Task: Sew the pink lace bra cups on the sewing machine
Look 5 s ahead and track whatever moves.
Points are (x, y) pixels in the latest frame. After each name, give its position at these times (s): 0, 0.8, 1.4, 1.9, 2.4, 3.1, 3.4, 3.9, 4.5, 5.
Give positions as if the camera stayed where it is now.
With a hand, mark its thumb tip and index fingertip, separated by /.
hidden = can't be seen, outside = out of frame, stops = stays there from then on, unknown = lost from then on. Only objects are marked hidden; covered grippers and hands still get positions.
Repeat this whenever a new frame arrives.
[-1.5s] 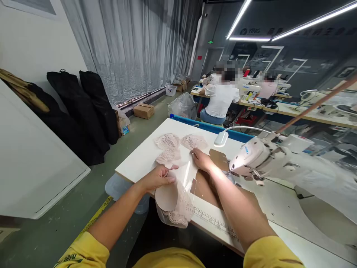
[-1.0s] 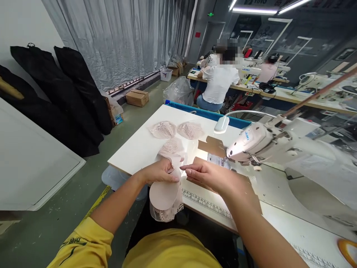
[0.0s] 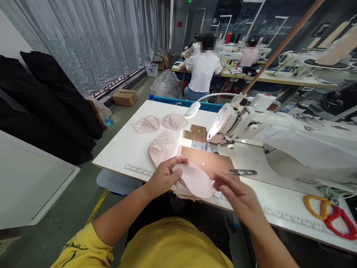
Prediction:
pink lace bra cup: (192, 182) (196, 183) (193, 189) (191, 194) (196, 209) (195, 190) (193, 189) (193, 194) (194, 177) (185, 196)
pink lace bra cup: (164, 147) (164, 147) (152, 144) (133, 148) stops
left hand: (186, 171)/(189, 160) (198, 173)/(194, 179) (156, 160)/(155, 151) (185, 197)/(195, 185) (194, 210)/(202, 182) (189, 176)/(185, 185) (192, 179)/(186, 187) (187, 176)/(178, 189) (197, 194)/(195, 183) (189, 195)/(191, 182)
right hand: (218, 184)/(210, 173) (208, 173)/(202, 157) unknown

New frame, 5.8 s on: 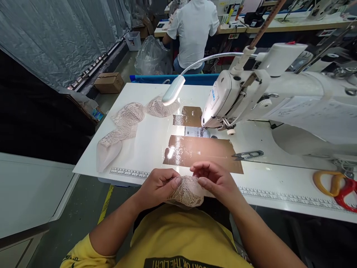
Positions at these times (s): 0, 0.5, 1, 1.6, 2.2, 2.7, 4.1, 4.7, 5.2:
pink lace bra cup: (186, 192) (193, 192) (190, 162) (188, 138) (188, 140) (187, 136) (187, 131) (156, 152) (153, 156)
pink lace bra cup: (114, 147) (114, 147) (114, 147) (114, 147) (114, 147) (114, 147) (114, 147) (114, 147) (106, 158)
pink lace bra cup: hidden hidden hidden (238, 152) (264, 144) stops
left hand: (182, 179)/(180, 189) (191, 185)/(188, 184) unknown
right hand: (194, 179)/(191, 171) (191, 178)/(194, 184) (219, 157)/(216, 159) (207, 150)/(200, 153) (210, 146)/(199, 145) (210, 144)/(199, 138) (210, 144)/(201, 139) (207, 144)/(201, 141) (197, 164)/(196, 142)

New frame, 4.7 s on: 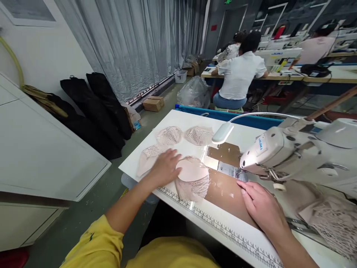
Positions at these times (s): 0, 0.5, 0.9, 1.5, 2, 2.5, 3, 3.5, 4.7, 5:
pink lace bra cup: (192, 177) (190, 180) (190, 180) (166, 165) stops
pink lace bra cup: (148, 160) (149, 165) (205, 243) outside (222, 230) (219, 239) (217, 231) (219, 230) (195, 169) (205, 171)
left hand: (180, 172)/(182, 158) (141, 174)/(142, 174) (215, 207)/(206, 207) (190, 201)/(194, 178) (216, 235)/(226, 226) (210, 242)/(218, 226) (200, 208)/(207, 205) (230, 237)/(222, 229) (206, 162)/(200, 167) (228, 181)/(227, 187)
right hand: (244, 189)/(236, 183) (232, 207)/(234, 183) (209, 233)/(197, 206) outside/(277, 262) (252, 238)/(251, 239) (238, 239)/(244, 227) (240, 239)/(241, 245) (234, 222)/(234, 230) (267, 207)/(260, 205) (256, 195)/(244, 192)

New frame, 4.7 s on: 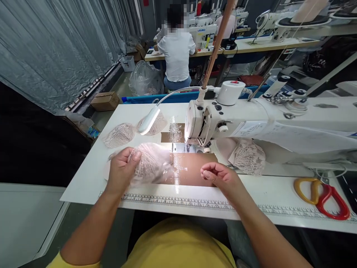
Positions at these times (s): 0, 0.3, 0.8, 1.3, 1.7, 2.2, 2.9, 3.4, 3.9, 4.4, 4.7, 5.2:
pink lace bra cup: (147, 162) (164, 157) (170, 159) (172, 153) (171, 150) (172, 159) (181, 183) (176, 173) (173, 164) (171, 167) stops
left hand: (147, 155)/(144, 162) (180, 160)/(181, 164) (186, 159)/(186, 162) (187, 156)/(189, 152) (187, 156)/(187, 148) (182, 168)/(187, 163) (187, 173)/(189, 160) (181, 165)/(188, 153) (183, 167)/(184, 166) (181, 165)/(182, 166) (185, 172)/(190, 171) (185, 173)/(190, 171)
right hand: (202, 171)/(200, 170) (197, 164)/(190, 164) (194, 163)/(186, 160) (195, 161)/(187, 156) (197, 162)/(187, 158) (197, 161)/(187, 158) (197, 163)/(189, 158) (196, 161)/(190, 156) (199, 161)/(192, 161) (199, 176)/(191, 176) (201, 180)/(190, 175) (202, 178)/(190, 174)

